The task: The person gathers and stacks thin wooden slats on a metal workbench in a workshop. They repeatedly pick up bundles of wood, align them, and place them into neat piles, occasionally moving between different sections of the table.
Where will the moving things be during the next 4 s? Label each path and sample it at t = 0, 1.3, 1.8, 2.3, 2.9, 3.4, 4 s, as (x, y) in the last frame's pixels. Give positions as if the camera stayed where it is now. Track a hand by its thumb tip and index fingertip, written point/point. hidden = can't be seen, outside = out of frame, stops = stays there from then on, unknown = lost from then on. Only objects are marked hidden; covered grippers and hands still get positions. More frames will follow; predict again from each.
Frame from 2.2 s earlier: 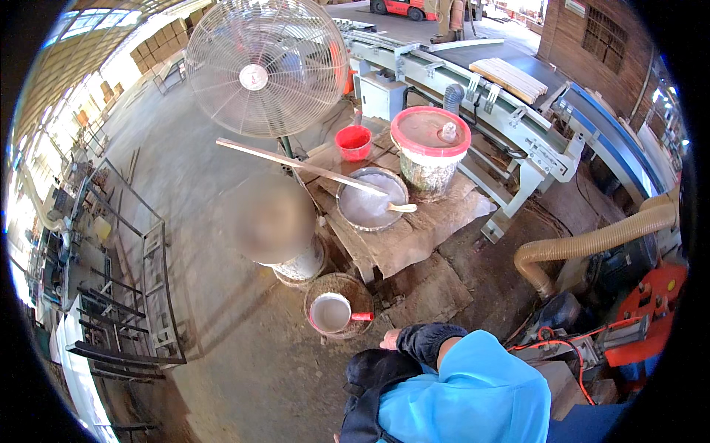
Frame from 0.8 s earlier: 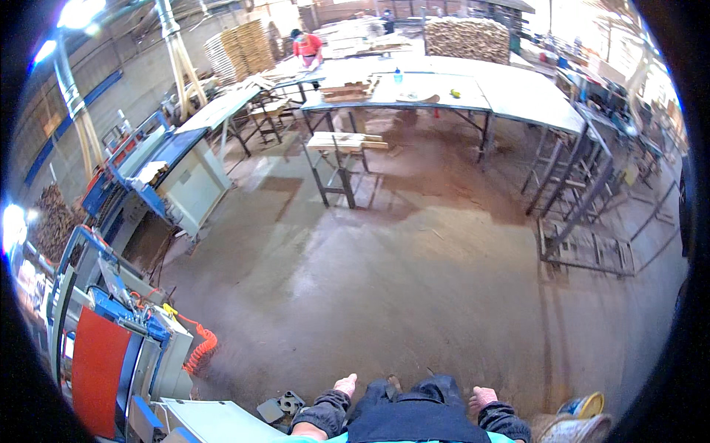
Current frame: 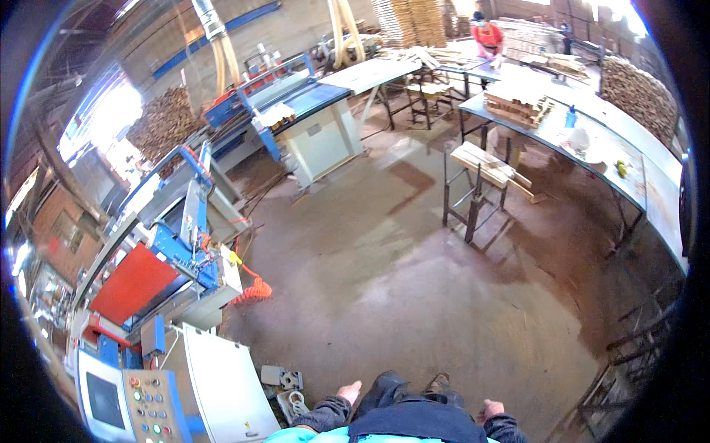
left hand: (358, 383)/(359, 390) (358, 219)/(357, 229) (356, 181)/(352, 190) (346, 152)/(345, 154) (383, 131)/(381, 133) (390, 147)/(389, 151) (414, 111)/(412, 113)
right hand: (483, 404)/(481, 408) (328, 200)/(320, 193) (340, 135)/(329, 129) (339, 115)/(330, 110) (375, 90)/(372, 90) (431, 108)/(433, 113) (445, 105)/(447, 105)

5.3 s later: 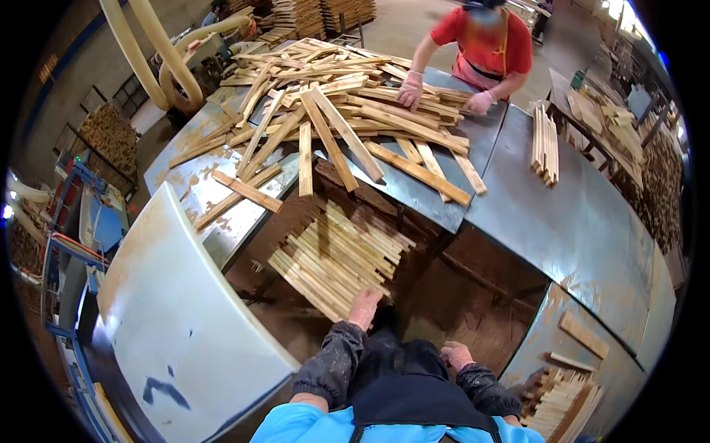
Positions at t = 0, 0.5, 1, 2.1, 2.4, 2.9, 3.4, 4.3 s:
bundle of wooden slats: (328, 141) (323, 137) (321, 149) (391, 169) (399, 179) (407, 185) (406, 187) (409, 180)
orange-brown wooden slat: (418, 174) (418, 174) (418, 174) (402, 172) (403, 176) hidden hidden hidden
pale wooden slat: (430, 164) (430, 164) (430, 164) (430, 164) (430, 164) (427, 168) (440, 178) hidden
left hand: (380, 293)/(379, 297) (361, 188)/(333, 186) (357, 205)/(353, 200) (428, 216)/(428, 223) (441, 224)/(441, 230) (454, 228)/(441, 235) (453, 231)/(441, 238) (440, 219)/(427, 237)
right hand: (443, 350)/(443, 342) (416, 268)/(417, 266) (370, 188)/(383, 169) (446, 212)/(446, 191) (443, 221)/(438, 222) (433, 206)/(440, 180) (472, 226)/(471, 203) (451, 224)/(445, 215)

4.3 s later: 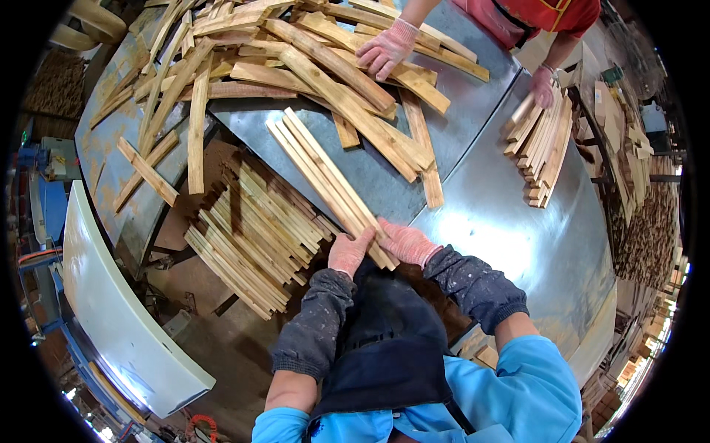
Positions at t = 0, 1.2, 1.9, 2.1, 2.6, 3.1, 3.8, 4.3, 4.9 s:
bundle of wooden slats: (331, 186) (335, 191) (336, 189) (335, 190) (341, 192) stops
light tan wooden slat: (377, 126) (377, 126) (354, 162) (358, 185) (373, 198) hidden hidden hidden hidden
pinkish wooden slat: (422, 147) (422, 147) (422, 147) (422, 147) (448, 177) (400, 206) (375, 188) hidden hidden
wooden slat with dark knot: (331, 64) (331, 64) (331, 64) (331, 64) (331, 64) (331, 64) (331, 64) (331, 64) (325, 86)
left hand: (371, 230)/(354, 240) (369, 219)/(344, 227) (373, 219)/(347, 226) (373, 218)/(343, 223) (370, 219)/(338, 220) (370, 220)/(338, 221) (372, 219)/(342, 223) (367, 225)/(344, 228) (369, 222)/(347, 227)
right hand: (382, 243)/(381, 220) (388, 236)/(390, 208) (403, 227)/(406, 203) (406, 251)/(413, 225) (438, 223)/(452, 198) (427, 258)/(418, 233) (412, 225)/(405, 203) (384, 216)/(381, 192) (364, 162)/(354, 144)

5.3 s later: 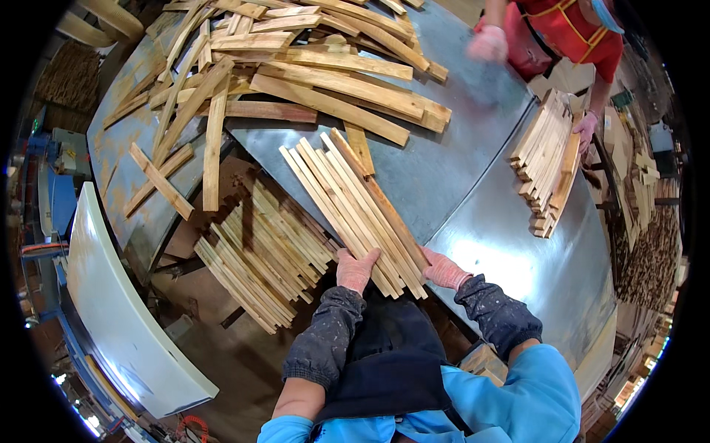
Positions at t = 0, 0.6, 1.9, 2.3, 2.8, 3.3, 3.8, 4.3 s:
bundle of wooden slats: (353, 217) (352, 215) (367, 210) stops
wooden slat with dark knot: (380, 202) (409, 217) (266, 339) (261, 348) (265, 362) (248, 365) (246, 354) (241, 356)
left hand: (377, 252)/(354, 252) (373, 258)/(357, 256) (283, 297)/(282, 279) (271, 306)/(270, 291) (263, 311)/(278, 296) (234, 308)/(255, 298) (246, 326)/(249, 305) (236, 346)/(247, 315)
right hand: (424, 270)/(417, 247) (440, 293)/(436, 280) (366, 373)/(365, 350) (356, 376)/(364, 352) (354, 384)/(362, 364) (348, 389)/(348, 370) (354, 384)/(361, 364) (357, 384)/(358, 362)

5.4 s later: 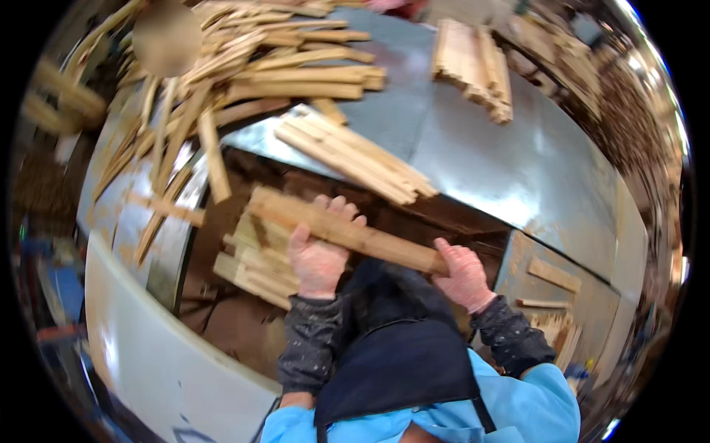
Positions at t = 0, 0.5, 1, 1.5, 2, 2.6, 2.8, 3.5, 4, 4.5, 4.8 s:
bundle of wooden slats: (355, 155) (355, 155) (355, 155) (355, 155) (355, 155) (355, 155) (355, 155) (348, 161) (298, 159) (216, 420) (251, 404)
wooden slat with dark knot: (348, 233) (507, 238) (525, 383) (534, 361) (541, 352) hidden hidden hidden hidden hidden hidden
left hand: (303, 228)/(326, 198) (472, 211)/(481, 207) (496, 261)/(496, 269) (480, 258)/(479, 266) (471, 266)/(469, 270) (388, 239)/(392, 236) (354, 231)/(359, 231) (352, 168)/(339, 168) (305, 167)/(287, 167) outside/(175, 414) (240, 440)/(228, 412)
right hand: (437, 276)/(440, 240) (486, 301)/(509, 283) (524, 370)/(518, 368) (544, 341)/(533, 340) (542, 335)/(539, 333) (465, 230)/(466, 227) (410, 204)/(416, 192) (348, 149)/(356, 150) (320, 155)/(311, 147) (181, 351)/(135, 337) (242, 387)/(215, 367)

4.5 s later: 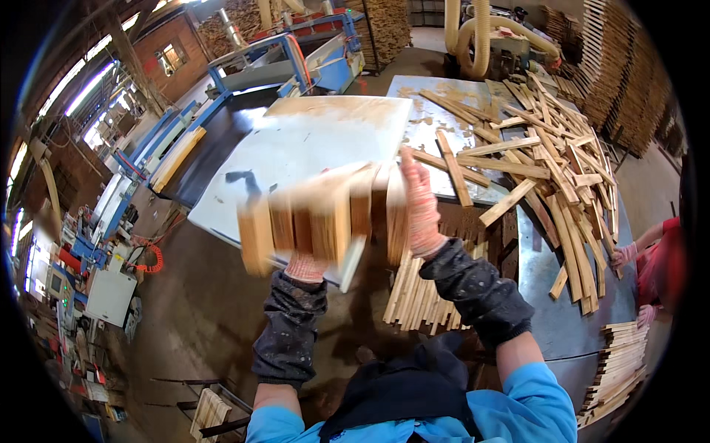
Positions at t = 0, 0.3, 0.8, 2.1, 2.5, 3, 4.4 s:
bundle of wooden slats: (327, 216) (324, 255) (325, 232) (319, 230) (316, 231) (307, 226) (315, 228)
tan wooden slat: hidden hidden hidden (380, 238) (443, 275) (438, 279) hidden
left hand: (298, 193)/(330, 176) (275, 235)/(303, 229) (300, 220)/(293, 212) (284, 283)/(290, 274) (279, 274)/(268, 252) (294, 270)/(277, 242) (316, 237)/(296, 219)
right hand: (386, 192)/(404, 151) (326, 246)/(340, 222) (338, 232)/(333, 209) (331, 344)/(345, 325) (416, 340)/(422, 337) (425, 326)/(431, 326) (324, 221)/(334, 215)

